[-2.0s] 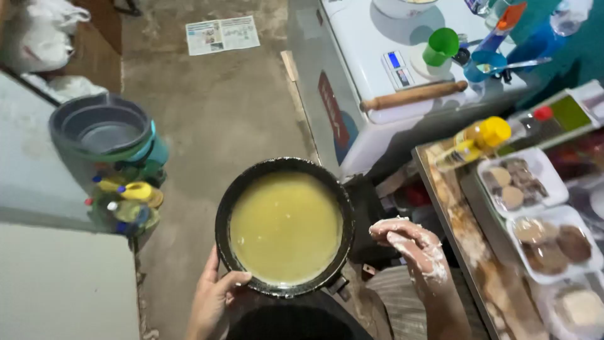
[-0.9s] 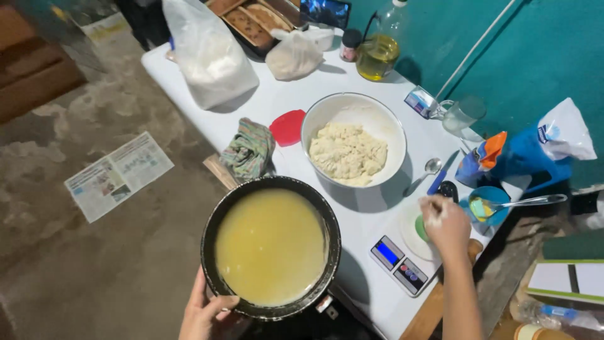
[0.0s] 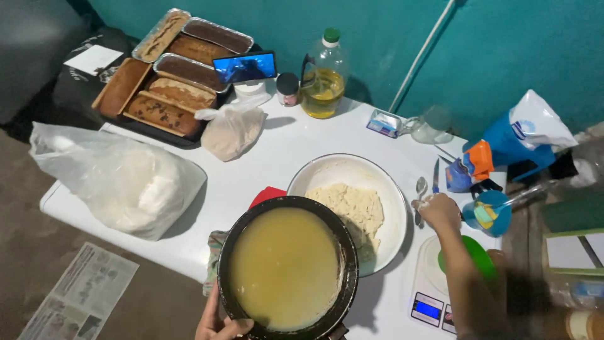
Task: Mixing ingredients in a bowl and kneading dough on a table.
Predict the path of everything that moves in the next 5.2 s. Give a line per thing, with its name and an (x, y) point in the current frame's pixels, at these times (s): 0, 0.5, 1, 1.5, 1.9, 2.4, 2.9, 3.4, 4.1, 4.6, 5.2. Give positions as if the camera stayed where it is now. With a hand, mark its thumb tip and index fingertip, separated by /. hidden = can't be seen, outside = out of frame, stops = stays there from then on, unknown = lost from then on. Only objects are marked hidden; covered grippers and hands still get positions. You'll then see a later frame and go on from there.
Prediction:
black frying pan: (288, 269) (348, 273) (383, 256) (400, 246) (400, 238) (403, 234) (404, 232) (409, 231) stops
metal spoon: (419, 200) (521, 230) (579, 300) (561, 309) (554, 311) (553, 313) (550, 315) (551, 316) (548, 316) (546, 315) (550, 318)
left hand: (242, 324)/(219, 284) (296, 300)/(287, 252) (342, 276)/(330, 230) (366, 261)/(354, 216) (365, 251)/(357, 209) (370, 247)/(359, 204) (369, 243)/(360, 201) (372, 242)/(364, 201) (378, 245)/(368, 201) stops
right hand: (412, 204)/(430, 205) (528, 253)/(527, 250) (573, 325)/(570, 321) (548, 330)/(543, 327) (541, 330)/(535, 328) (538, 332)/(534, 328) stops

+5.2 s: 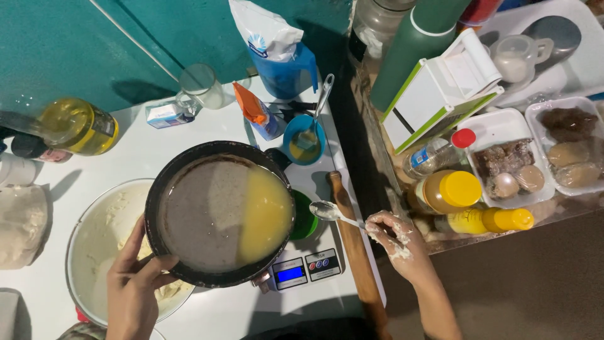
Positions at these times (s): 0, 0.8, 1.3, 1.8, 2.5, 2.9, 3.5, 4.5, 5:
black frying pan: (220, 214) (218, 210) (219, 210) (217, 211) (215, 212) (214, 216) (211, 215) (208, 213) (205, 213)
metal spoon: (346, 220) (339, 221) (332, 225) (331, 224) stops
left hand: (164, 261)/(147, 220) (162, 257)/(145, 217) (163, 259)/(144, 217) (162, 257)/(144, 216) (161, 259)/(144, 220) (162, 265)/(150, 226) (157, 265)/(150, 224) (154, 265)/(147, 223) (153, 269)/(149, 225)
right hand: (369, 227)/(370, 226) (361, 229)/(363, 228) (352, 231)/(353, 231) (353, 231)/(353, 231) (352, 231)/(353, 231) (352, 230)/(352, 227) (350, 230)/(349, 229) stops

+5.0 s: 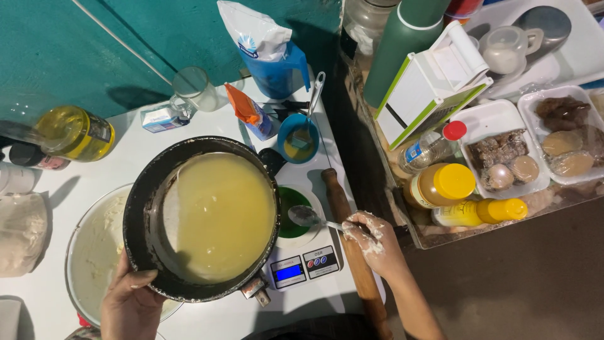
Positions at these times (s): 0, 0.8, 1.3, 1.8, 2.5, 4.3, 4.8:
black frying pan: (202, 218) (199, 221) (197, 221) (199, 221) (196, 224) hidden (151, 299)
metal spoon: (326, 223) (313, 223) (315, 217) (320, 219) (326, 214) (326, 188) (337, 195)
right hand: (345, 227)/(346, 228) (335, 229)/(334, 231) (343, 225)/(340, 227) (349, 226)/(345, 226) (360, 222)/(354, 221) (353, 200)/(349, 200) (365, 212)/(361, 208)

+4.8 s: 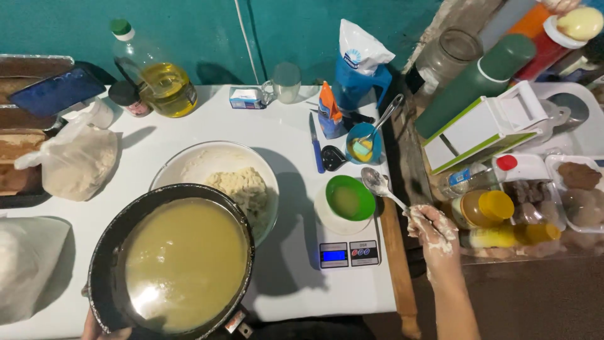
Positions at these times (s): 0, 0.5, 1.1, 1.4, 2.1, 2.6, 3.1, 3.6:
black frying pan: (172, 264) (218, 259) (298, 275) (356, 293) (492, 300) outside outside outside
metal spoon: (392, 196) (372, 223) (384, 279) (448, 311) outside outside outside outside
left hand: (133, 314)/(105, 288) (171, 333)/(156, 288) (244, 310)/(239, 261) (306, 323)/(296, 274) (449, 310)/(428, 274) (582, 303)/(564, 273) outside/(602, 299) outside/(574, 280)
right hand: (416, 215)/(412, 212) (403, 244)/(398, 239) (416, 300)/(412, 300) (484, 334)/(479, 334) outside outside outside outside

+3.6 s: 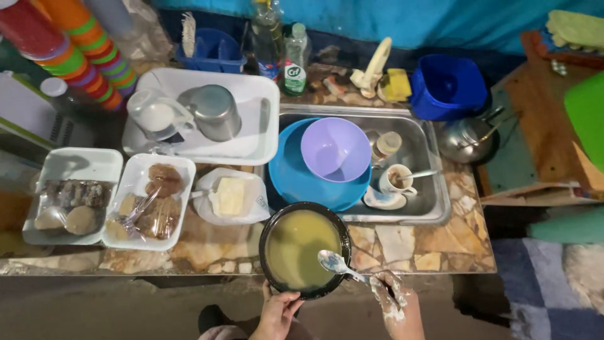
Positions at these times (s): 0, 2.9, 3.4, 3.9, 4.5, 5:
metal spoon: (351, 272) outside outside outside outside outside
right hand: (374, 282)/(375, 282) outside outside outside outside outside

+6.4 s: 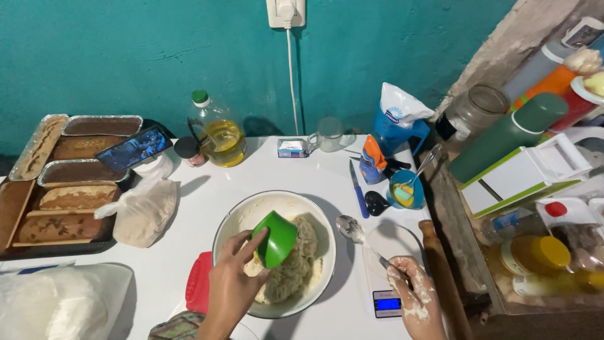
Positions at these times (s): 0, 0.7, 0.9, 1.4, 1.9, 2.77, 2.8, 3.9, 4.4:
metal spoon: (369, 248) (356, 247) (357, 248) (347, 249) (335, 251) (269, 233) (268, 231) (294, 211) (300, 229)
green plastic cup: (275, 239) (280, 222) (283, 237) (279, 233) (265, 233) (242, 220) (243, 219) (257, 213) (256, 212)
left hand: (270, 273)/(262, 226) (262, 261)/(272, 221) (262, 281)/(272, 235) (255, 273)/(269, 239) (250, 271)/(255, 232) (232, 251)/(224, 214) (232, 251)/(224, 214) (253, 258)/(251, 218) (249, 253)/(248, 216)
right hand: (390, 274)/(389, 270) (377, 267)/(380, 261) (378, 268)/(380, 263) (373, 270)/(368, 261) (363, 269)/(358, 259) (304, 251)/(283, 230) (306, 251)/(283, 230) (323, 231)/(304, 213) (332, 238)/(317, 228)

